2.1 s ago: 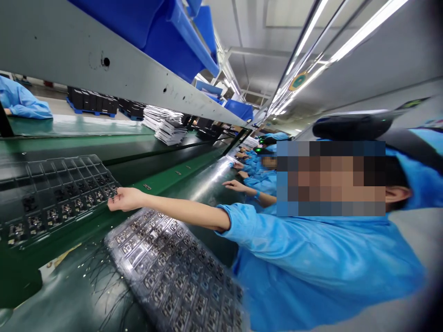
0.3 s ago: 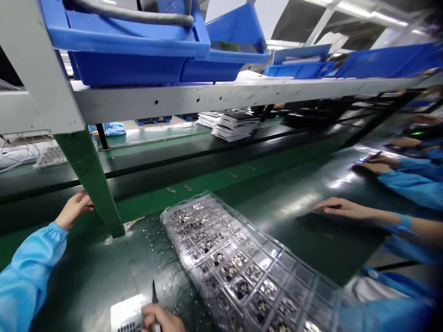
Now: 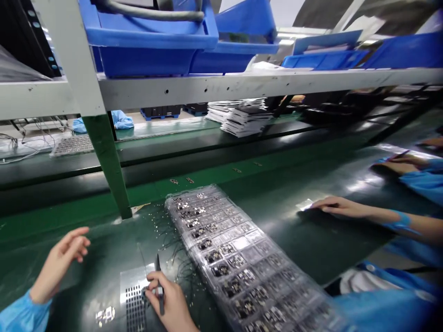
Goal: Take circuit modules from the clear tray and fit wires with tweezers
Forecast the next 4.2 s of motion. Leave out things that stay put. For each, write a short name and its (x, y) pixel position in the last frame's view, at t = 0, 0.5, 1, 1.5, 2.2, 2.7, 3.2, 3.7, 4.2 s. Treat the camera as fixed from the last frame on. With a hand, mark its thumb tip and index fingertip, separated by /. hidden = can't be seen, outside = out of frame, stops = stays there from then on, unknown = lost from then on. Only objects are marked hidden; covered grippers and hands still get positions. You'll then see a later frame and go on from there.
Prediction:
black tweezers: (160, 284) (154, 298) (149, 304) (149, 304) (146, 309) (146, 306) (147, 310) stops
thin black wire: hidden (127, 298) (126, 307) (125, 307) (126, 307) (105, 307) (106, 307) (107, 301) (106, 302)
left hand: (86, 239)/(88, 232) (124, 306)/(130, 291) (127, 311)/(131, 306) (127, 307)/(128, 306) (127, 305)/(130, 304) (124, 308)/(126, 313) (126, 311)/(129, 314) stops
right hand: (150, 291)/(145, 277) (140, 303)/(140, 288) (133, 310)/(134, 293) (132, 311)/(136, 292) (128, 319)/(135, 306) (131, 317)/(133, 304) stops

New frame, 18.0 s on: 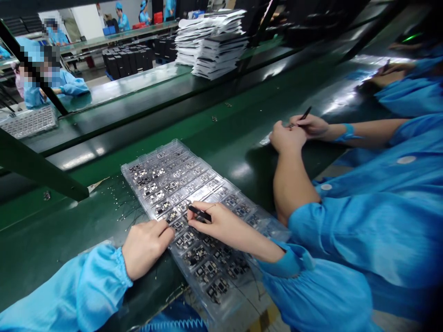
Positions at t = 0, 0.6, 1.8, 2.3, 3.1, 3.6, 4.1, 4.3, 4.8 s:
black tweezers: (199, 213) (212, 218) (185, 202) (187, 201) (183, 205) (184, 204) (186, 199) (185, 199) (198, 189)
small black circuit module: (178, 226) (178, 226) (169, 212) (167, 211) (166, 211) (166, 209) (165, 201) (165, 205) (162, 201)
left hand: (171, 236)/(169, 237) (164, 223)/(163, 218) (163, 217)/(164, 214) (158, 213)/(160, 208) (163, 215)/(157, 211) (161, 213)/(157, 212) (160, 203)/(160, 209) (162, 206)/(160, 213) (158, 206)/(157, 207)
right hand: (190, 219)/(191, 222) (206, 217)/(197, 212) (181, 206)/(177, 208) (186, 203)/(177, 201) (181, 207)/(172, 205) (179, 206)/(171, 201) (178, 203)/(168, 189) (177, 207)/(163, 191) (185, 195)/(177, 186)

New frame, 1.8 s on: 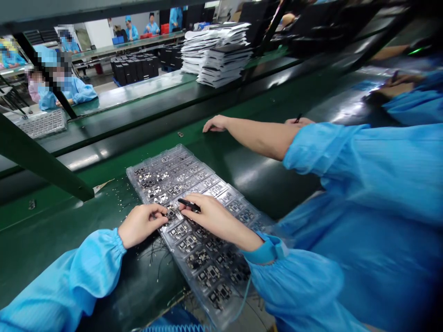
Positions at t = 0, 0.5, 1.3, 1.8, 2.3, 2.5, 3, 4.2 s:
black tweezers: (189, 205) (191, 205) (186, 208) (187, 207) (190, 202) (189, 202) (202, 193) (203, 197)
small black circuit module: (172, 214) (171, 213) (169, 213) (170, 211) (170, 203) (170, 207) (166, 203) (163, 197)
left hand: (167, 219)/(168, 217) (162, 215)/(164, 210) (166, 217)/(161, 213) (165, 215)/(160, 214) (165, 205)/(164, 211) (166, 207)/(164, 215) (162, 208)/(161, 209) (155, 202)/(156, 204)
right hand: (185, 209)/(180, 211) (190, 206)/(181, 204) (185, 210)/(176, 208) (183, 209)/(174, 204) (182, 205)/(172, 192) (181, 209)/(167, 193) (189, 198)/(181, 189) (191, 197)/(186, 191)

